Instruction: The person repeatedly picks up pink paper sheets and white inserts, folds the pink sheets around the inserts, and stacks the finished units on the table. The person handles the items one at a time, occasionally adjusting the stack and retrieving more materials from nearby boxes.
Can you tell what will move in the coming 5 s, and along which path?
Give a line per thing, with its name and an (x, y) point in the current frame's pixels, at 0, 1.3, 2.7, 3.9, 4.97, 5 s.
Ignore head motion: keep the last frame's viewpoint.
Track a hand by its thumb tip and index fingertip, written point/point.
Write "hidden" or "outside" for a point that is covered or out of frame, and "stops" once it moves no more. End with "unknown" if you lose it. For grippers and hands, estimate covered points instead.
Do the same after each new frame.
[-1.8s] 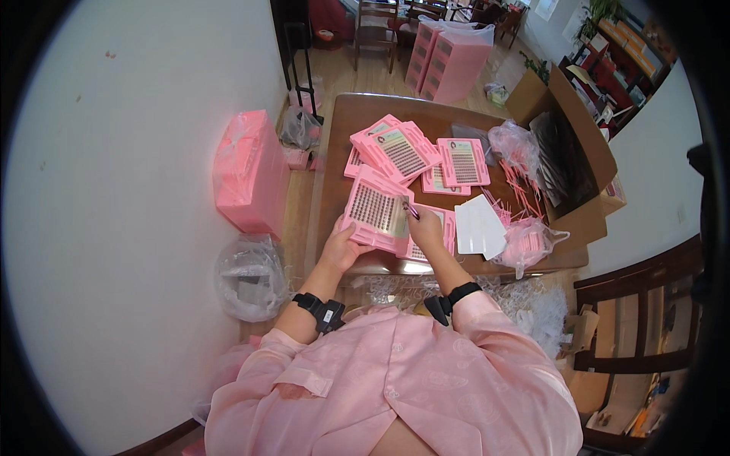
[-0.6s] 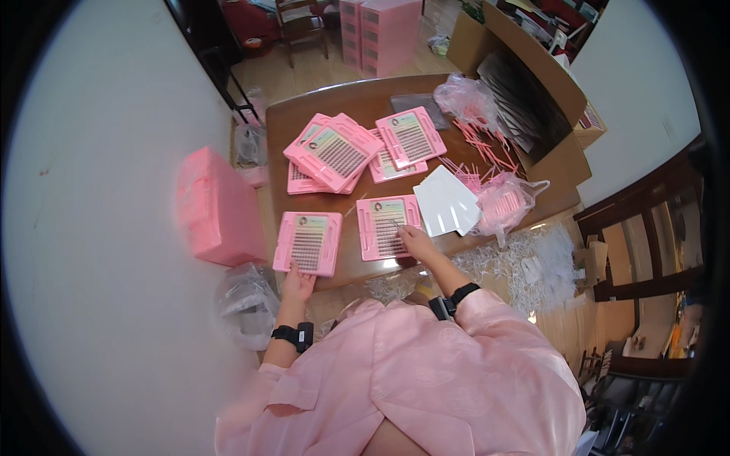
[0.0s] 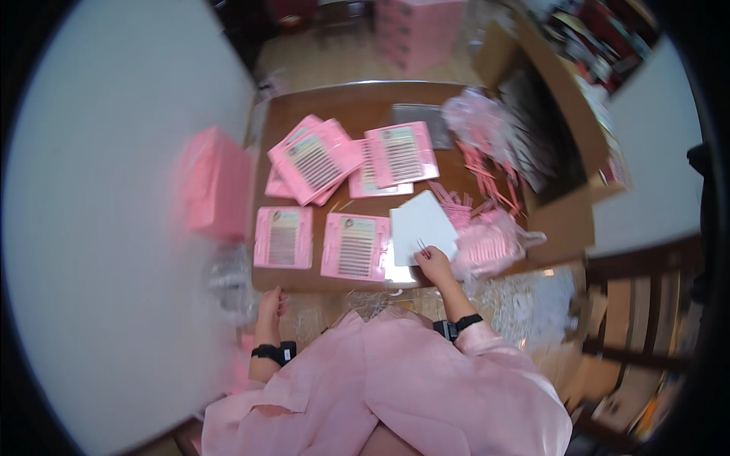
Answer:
pink tray with eyelash card: (284, 237) (287, 229) (272, 155) stops
pink tray with eyelash card: (356, 246) (337, 235) (325, 155) stops
metal tweezers: (424, 251) (383, 245) (353, 205) hidden hidden hidden
large clear plastic bag: hidden hidden (211, 379) (259, 388) (259, 398) (259, 398)
left hand: (277, 284)/(282, 291) (264, 244)/(260, 240) (244, 282)/(243, 280) (273, 378)/(268, 377) (267, 392)/(258, 387) (267, 392)/(258, 387)
right hand: (416, 255)/(422, 257) (374, 244)/(382, 249) (344, 205)/(348, 202) (269, 326)/(273, 327) (291, 352)/(289, 356) (291, 352)/(289, 356)

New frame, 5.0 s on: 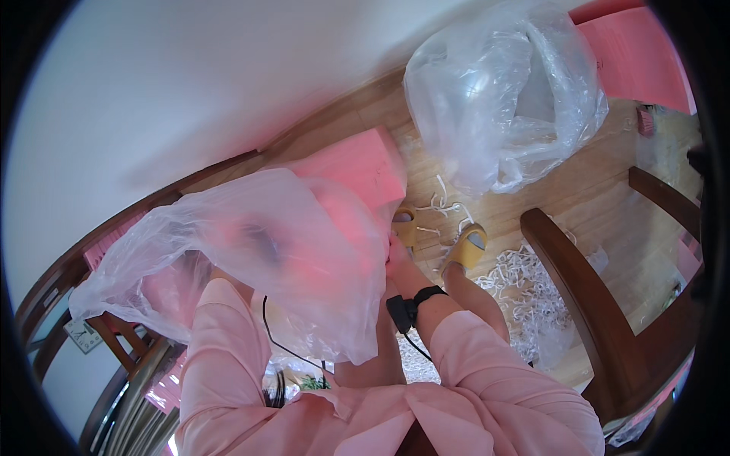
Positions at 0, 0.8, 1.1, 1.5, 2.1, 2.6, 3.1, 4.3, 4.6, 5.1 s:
metal tweezers: hidden hidden hidden hidden hidden hidden hidden (582, 417) (592, 432) hidden
stack of empty pink trays: (285, 245) (248, 290) (200, 392) hidden hidden hidden hidden hidden hidden hidden
large clear plastic bag: (257, 256) (252, 275) (224, 335) hidden hidden hidden hidden hidden hidden hidden
left hand: (269, 222)/(264, 196) (262, 257)/(248, 218) (213, 312)/(156, 269) unknown
right hand: (382, 229)/(371, 231) (394, 236)/(381, 240) (485, 244)/(471, 247) (579, 297)/(563, 285) unknown

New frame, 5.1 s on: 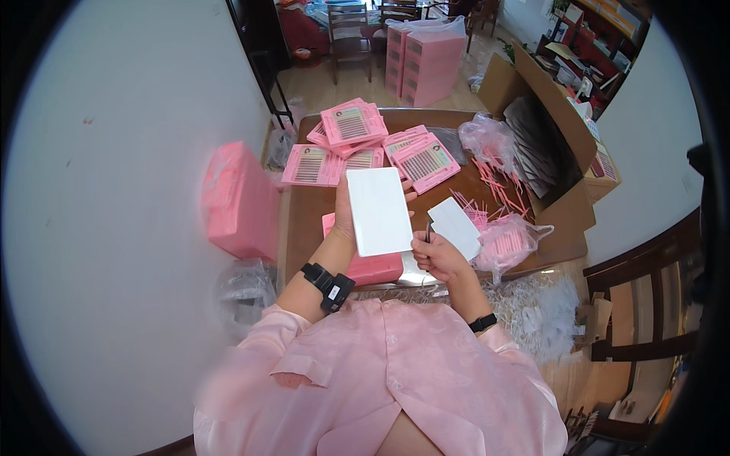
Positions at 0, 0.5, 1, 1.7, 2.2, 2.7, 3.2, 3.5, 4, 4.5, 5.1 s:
metal tweezers: (429, 231) (410, 212) (426, 222) (454, 258) (408, 249) (457, 225) (446, 236) (440, 222) (428, 199) (417, 216) (397, 228)
white-backed eyelash card: (379, 211) (390, 238) (402, 243) (403, 227) (406, 223) (413, 229) (414, 236) (365, 199) (376, 197) (378, 233) (360, 240)
left hand: (341, 170)/(394, 170) (365, 192)/(408, 193) (385, 191)/(425, 199) (385, 176)/(425, 188) (381, 176)/(422, 186) (388, 170)/(435, 182) (387, 176)/(427, 188) (342, 146)/(361, 154) (393, 227)/(370, 156) (317, 227)/(313, 225) (337, 250)/(333, 249)
right hand: (413, 239)/(417, 244) (418, 220)/(417, 221) (433, 227)/(431, 228) (445, 266)/(449, 269) (417, 252)/(415, 255) (455, 223)/(453, 223) (443, 241)/(442, 241) (471, 331)/(480, 325) (409, 198)/(405, 202) (409, 220)/(415, 216) (394, 230)/(401, 227)

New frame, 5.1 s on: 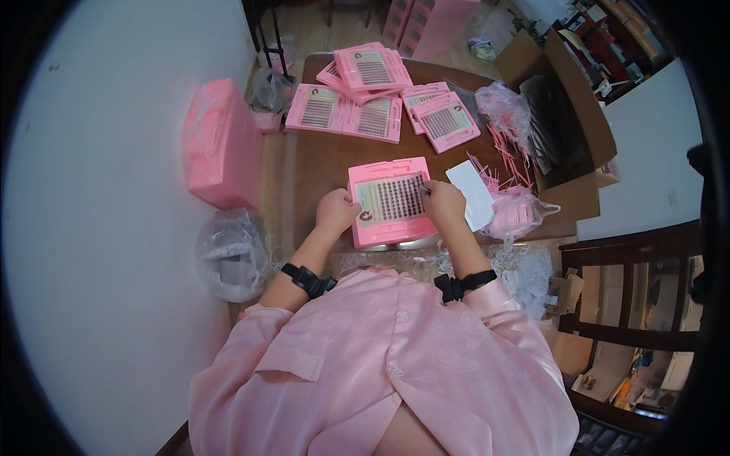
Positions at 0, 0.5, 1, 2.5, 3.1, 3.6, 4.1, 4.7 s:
metal tweezers: (425, 189) (434, 190) (415, 174) (450, 211) (485, 198) (472, 189) (507, 202) (500, 163)
stack of empty pink trays: (392, 217) (392, 217) (392, 217) (392, 217) (392, 217) (419, 199) (517, 220) (517, 220)
white-backed eyelash card: (391, 199) (393, 194) (381, 185) (304, 160) (324, 163) (330, 170) stops
pink plastic tray: (391, 202) (391, 202) (384, 189) (304, 160) (324, 164) (330, 169) stops
white-backed eyelash card: (471, 192) (471, 192) (471, 192) (471, 192) (469, 184) (458, 188) (490, 192) (497, 200)
white-backed eyelash card: (464, 206) (464, 206) (464, 206) (464, 206) (456, 197) (451, 210) (475, 234) (472, 239)
left hand: (356, 207)/(349, 205) (358, 196)/(356, 186) (392, 221)/(393, 186) (323, 191)/(323, 172) (328, 162)/(324, 148) (413, 169)/(408, 148) (497, 165)/(485, 125) (494, 165)/(499, 146)
right hand: (423, 191)/(428, 188) (432, 196)/(437, 195) (411, 181)/(422, 177) (434, 214)/(437, 214) (462, 214)/(484, 195) (467, 197)/(470, 194) (494, 202)/(492, 201) (505, 175)/(500, 173)

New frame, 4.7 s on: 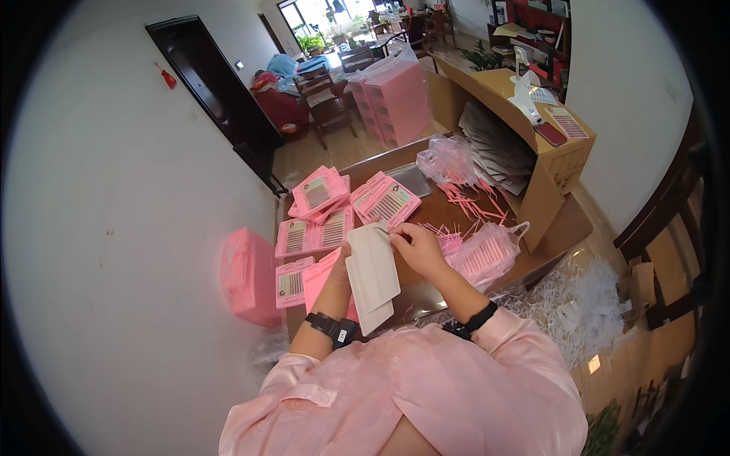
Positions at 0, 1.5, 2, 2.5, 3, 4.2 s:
metal tweezers: (387, 229) (404, 249) (406, 250) (404, 246) (401, 242) (320, 277)
white-backed eyelash card: (374, 266) (393, 256) (399, 266) (361, 255) (359, 274) (326, 304)
white-backed eyelash card: (367, 307) hidden (394, 311) (359, 298) (352, 322) (310, 338)
left hand: (336, 243)/(373, 217) (368, 257)/(402, 208) (385, 252)/(404, 211) (329, 225)/(358, 207) (326, 240)/(367, 227) (302, 272)/(330, 262)
right hand: (395, 237)/(396, 237) (408, 253)/(404, 259) (410, 254)/(408, 258) (465, 316)/(469, 315) (398, 242)/(399, 237) (324, 283)/(323, 284)

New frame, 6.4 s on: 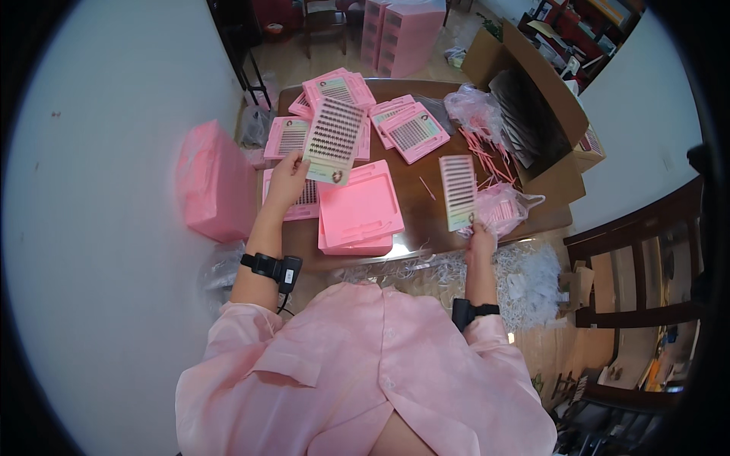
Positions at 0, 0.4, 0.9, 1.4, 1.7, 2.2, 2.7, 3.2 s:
metal tweezers: (471, 222) (459, 211) (442, 196) (420, 177) (402, 181) (406, 196) (356, 193) (344, 217)
white-backed eyelash card: (333, 140) (357, 163) (327, 175) (375, 195) (366, 202) (370, 206) (384, 197) (381, 202)
white-backed eyelash card: (459, 192) (428, 209) stops
pink plastic tray: (359, 202) (359, 202) (359, 202) (359, 202) (359, 202) (363, 208) (375, 197) (381, 202)
left hand: (309, 162)/(309, 161) (358, 192)/(365, 191) (339, 204)/(346, 203) (326, 212)/(326, 210) (336, 218)/(337, 216) (338, 219)/(332, 214) (348, 206)/(348, 201) (333, 216)/(337, 212)
right hand: (474, 220)/(471, 222) (386, 191)/(383, 194) (381, 193)/(381, 202) (408, 185)/(413, 189) (398, 191)/(407, 194) (405, 200)/(413, 198) (352, 198)/(362, 200) (343, 224)/(355, 216)

